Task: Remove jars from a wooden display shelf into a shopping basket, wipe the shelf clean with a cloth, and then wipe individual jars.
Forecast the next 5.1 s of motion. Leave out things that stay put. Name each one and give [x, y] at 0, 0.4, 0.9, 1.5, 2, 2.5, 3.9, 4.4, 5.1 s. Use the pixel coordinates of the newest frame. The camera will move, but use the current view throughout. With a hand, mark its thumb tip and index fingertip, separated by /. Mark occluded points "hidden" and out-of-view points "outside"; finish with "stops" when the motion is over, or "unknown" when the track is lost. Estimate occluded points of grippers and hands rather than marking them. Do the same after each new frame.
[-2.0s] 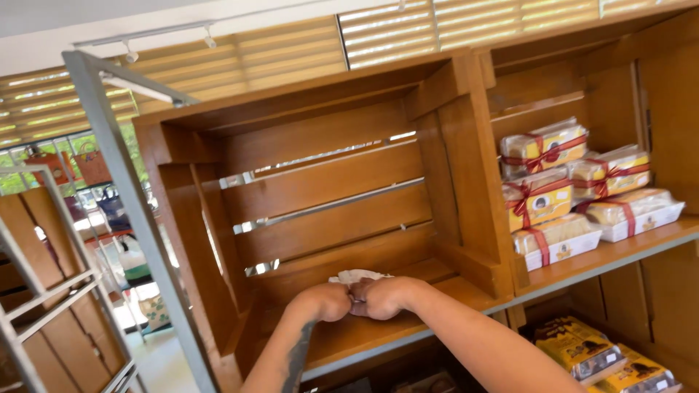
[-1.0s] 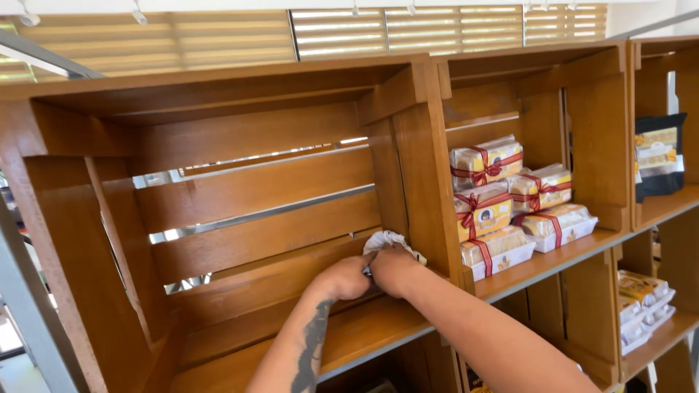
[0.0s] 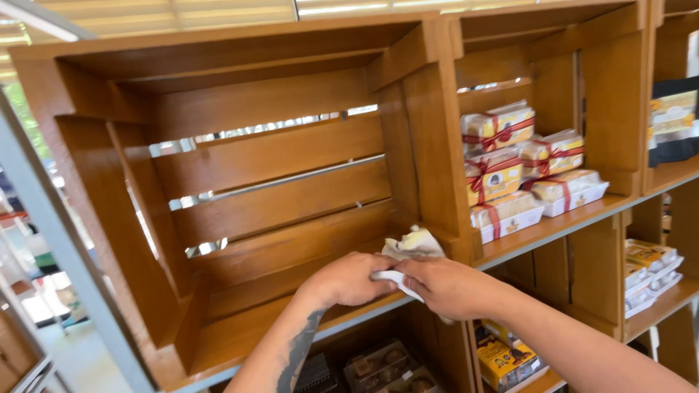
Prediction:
white crumpled cloth: [411, 257] [321, 297] [303, 319] [451, 281] outside outside outside [437, 323] [535, 242]
left hand: [394, 286]/[395, 275] [288, 346]/[290, 337] [273, 381]/[285, 324] [436, 316]/[433, 278] outside outside outside [401, 383]/[403, 343] [509, 288]/[503, 233]
right hand: [406, 283]/[401, 276] [314, 339]/[302, 336] [311, 380]/[284, 360] [461, 323]/[440, 305] outside outside outside [421, 389]/[409, 353] [518, 273]/[508, 245]

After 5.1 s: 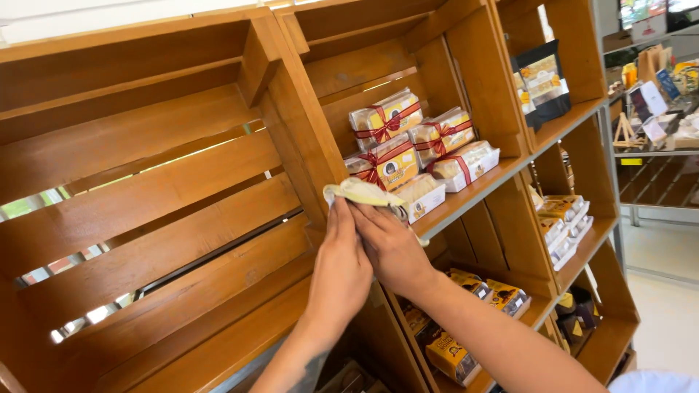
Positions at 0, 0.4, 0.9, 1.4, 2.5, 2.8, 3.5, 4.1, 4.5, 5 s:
white crumpled cloth: [366, 196] [329, 115] [347, 157] [390, 258] [295, 363] outside outside outside outside outside
left hand: [355, 243]/[343, 196] [320, 155]/[305, 119] [335, 205]/[328, 162] [360, 309]/[364, 259] outside outside outside outside outside outside
right hand: [356, 227]/[342, 204] [324, 149]/[305, 127] [343, 190]/[328, 167] [371, 301]/[359, 274] outside outside outside outside outside outside

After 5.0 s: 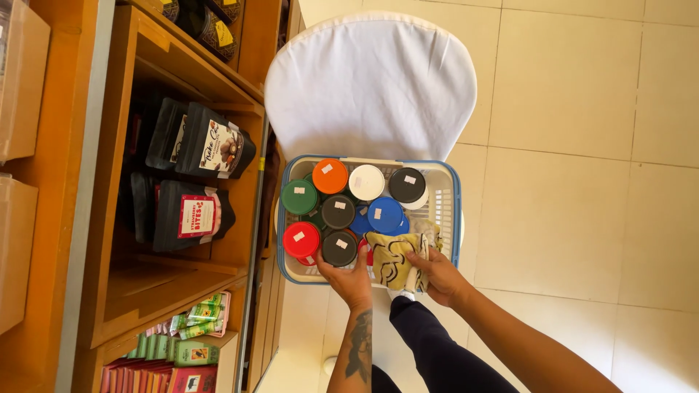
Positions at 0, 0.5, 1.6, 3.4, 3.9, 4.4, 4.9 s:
yellow cloth with black pattern: [398, 260] [402, 251] outside outside outside outside outside
jar with black lid: [340, 248] [324, 284] hidden hidden outside outside hidden
left hand: [369, 245]/[320, 247] [349, 286]/[315, 270] outside outside/[285, 388] outside outside outside
right hand: [405, 251]/[402, 246] [413, 265]/[402, 250] outside outside outside outside outside

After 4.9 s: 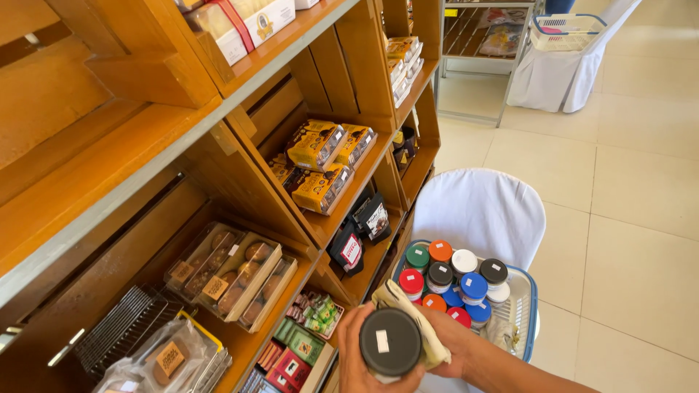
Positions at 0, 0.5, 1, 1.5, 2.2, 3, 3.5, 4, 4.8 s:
yellow cloth with black pattern: [419, 323] [396, 311] [380, 319] [419, 317] [408, 313] [417, 321] [389, 323] [389, 325] [412, 336]
jar with black lid: [390, 343] [371, 327] [353, 326] [384, 337] [369, 323] [382, 332] [352, 329] [355, 337] [366, 341]
left hand: [420, 364]/[369, 306] [401, 349]/[354, 295] [383, 348]/[344, 300] [406, 376]/[363, 298] [396, 357]/[343, 298] [406, 366]/[357, 303] [389, 355]/[329, 302] [394, 365]/[337, 306] [396, 368]/[341, 307]
right hand: [414, 294]/[392, 307] [407, 307]/[389, 282] [384, 348]/[373, 284] [392, 287]/[374, 297] [401, 287]/[384, 309] [398, 293]/[379, 307] [397, 319]/[375, 290] [401, 318]/[379, 291] [397, 301]/[377, 322]

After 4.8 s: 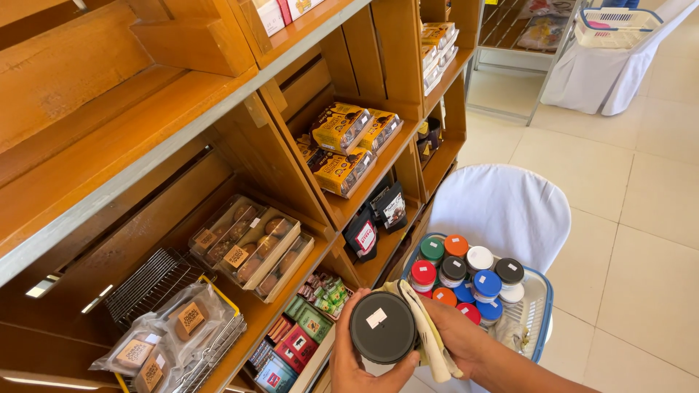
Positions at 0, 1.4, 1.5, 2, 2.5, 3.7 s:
left hand: [412, 357]/[360, 294] [417, 359]/[364, 295] [417, 359]/[365, 295] [417, 357]/[364, 294] [415, 357]/[363, 294] [420, 364]/[374, 299]

